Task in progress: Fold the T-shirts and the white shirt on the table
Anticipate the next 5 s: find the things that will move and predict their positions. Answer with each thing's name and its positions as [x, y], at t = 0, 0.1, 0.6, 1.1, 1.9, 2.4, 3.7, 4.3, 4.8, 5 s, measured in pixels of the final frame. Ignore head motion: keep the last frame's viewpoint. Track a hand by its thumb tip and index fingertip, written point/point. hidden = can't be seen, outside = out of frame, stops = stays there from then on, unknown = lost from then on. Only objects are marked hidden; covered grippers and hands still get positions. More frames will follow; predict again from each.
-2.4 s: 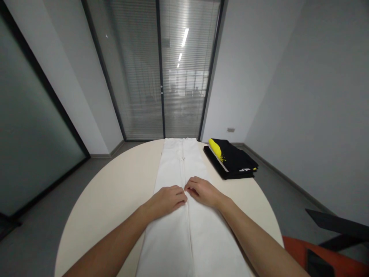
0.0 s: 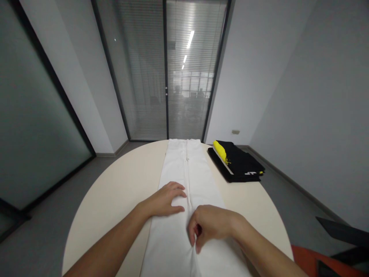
white shirt: [188, 206] [188, 206] [187, 183] [187, 178] [187, 172] [188, 172] [186, 171] [186, 192] [186, 206] [186, 206]
left hand: [183, 211]/[187, 199] [183, 212]/[187, 199] [164, 175]/[179, 183] [175, 183]/[177, 176] [170, 174]/[170, 165] [169, 176]/[167, 163] [164, 191]/[170, 186] [161, 228]/[162, 222] [174, 203]/[176, 194] [174, 202]/[177, 200]
right hand: [195, 258]/[193, 248] [193, 256]/[192, 247] [192, 188]/[194, 188] [200, 193]/[202, 189] [210, 172]/[207, 174] [212, 173]/[215, 179] [205, 197]/[196, 191] [212, 240]/[202, 229] [197, 200]/[197, 193] [200, 203]/[198, 200]

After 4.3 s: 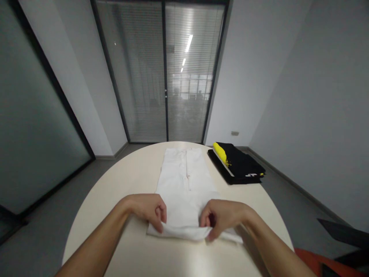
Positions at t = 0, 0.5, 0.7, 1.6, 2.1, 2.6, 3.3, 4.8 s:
white shirt: [187, 195] [186, 209] [187, 210] [186, 211] [187, 211] [186, 206] [187, 201] [190, 217]
left hand: [161, 233]/[162, 227] [175, 206]/[177, 198] [174, 206]/[178, 203] [180, 203]/[185, 199] [182, 209]/[190, 203] [169, 193]/[171, 189] [164, 184]/[167, 175] [167, 195]/[168, 191]
right hand: [213, 245]/[203, 233] [197, 203]/[198, 196] [200, 206]/[198, 203] [195, 211]/[196, 210] [193, 211]/[187, 203] [197, 195]/[193, 184] [205, 184]/[201, 178] [215, 201]/[210, 193]

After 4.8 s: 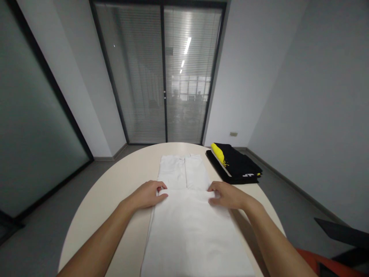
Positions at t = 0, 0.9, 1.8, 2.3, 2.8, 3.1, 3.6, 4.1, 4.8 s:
white shirt: [188, 217] [187, 210] [188, 218] [188, 219] [188, 219] [188, 223] [190, 222] [189, 223] [188, 226]
left hand: [166, 195]/[167, 191] [161, 181]/[165, 176] [164, 199]/[169, 191] [166, 185]/[170, 183] [165, 186]/[168, 179] [164, 202]/[169, 191] [165, 200]/[165, 199] [165, 185]/[167, 180] [164, 187]/[167, 187]
right hand: [212, 201]/[208, 193] [207, 180]/[205, 178] [208, 200]/[207, 195] [208, 182]/[206, 181] [205, 188]/[201, 180] [211, 206]/[207, 197] [210, 201]/[210, 199] [206, 185]/[203, 182] [209, 189]/[208, 190]

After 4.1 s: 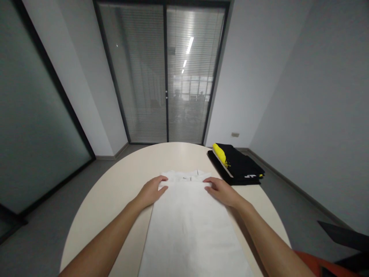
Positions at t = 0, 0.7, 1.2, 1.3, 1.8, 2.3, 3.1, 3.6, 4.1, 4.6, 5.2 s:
white shirt: [189, 223] [188, 227] [187, 224] [187, 225] [187, 227] [190, 212] stops
left hand: [166, 185]/[168, 180] [165, 187]/[168, 187] [162, 178]/[164, 174] [162, 180]/[163, 173] [163, 179]/[165, 173] [178, 193]/[176, 180] [187, 201]/[188, 186] [177, 189]/[177, 181] [176, 190]/[176, 181] [175, 185]/[174, 178] [169, 184]/[167, 173]
right hand: [206, 186]/[204, 182] [210, 190]/[209, 190] [211, 179]/[207, 174] [210, 179]/[207, 173] [210, 178]/[207, 172] [194, 194]/[193, 180] [196, 188]/[195, 176] [211, 179]/[206, 175] [194, 196]/[193, 182] [194, 191]/[194, 179] [193, 196]/[190, 182]

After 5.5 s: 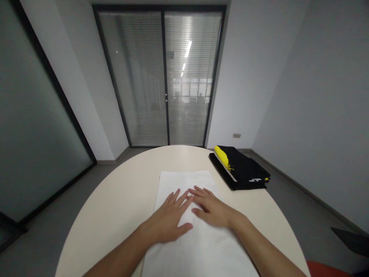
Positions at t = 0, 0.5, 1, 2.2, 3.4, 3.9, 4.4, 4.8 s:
left hand: [190, 226]/[193, 198] outside [213, 275]/[228, 255] [164, 184]/[163, 170] [161, 185]/[163, 180] [165, 187]/[164, 183] [162, 197]/[161, 192] [159, 225]/[162, 217]
right hand: [195, 211]/[187, 196] [203, 197]/[197, 193] [202, 197]/[198, 188] [209, 183]/[210, 170] [218, 184]/[213, 177] [215, 186]/[218, 186] [220, 196]/[224, 191] [225, 221]/[226, 213]

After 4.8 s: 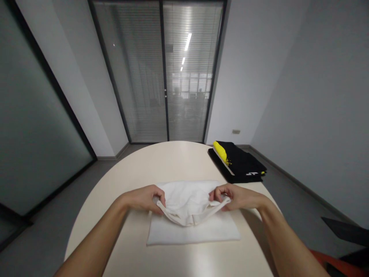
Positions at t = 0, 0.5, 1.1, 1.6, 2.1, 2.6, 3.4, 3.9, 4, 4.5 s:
white shirt: [191, 211] [191, 196] [192, 199] stops
left hand: [161, 215]/[164, 209] [167, 195]/[169, 190] [165, 217]/[164, 208] [176, 203]/[180, 181] [173, 194]/[176, 187] [164, 179]/[165, 182] [160, 179]/[160, 181] [162, 178]/[163, 172] [172, 185]/[172, 173] [178, 191]/[177, 179]
right hand: [224, 211]/[224, 204] [214, 197]/[213, 190] [221, 215]/[216, 209] [200, 198]/[195, 178] [202, 190]/[197, 184] [211, 174]/[209, 176] [213, 175]/[216, 174] [208, 181]/[208, 170] [199, 191]/[196, 175] [202, 227]/[190, 194]

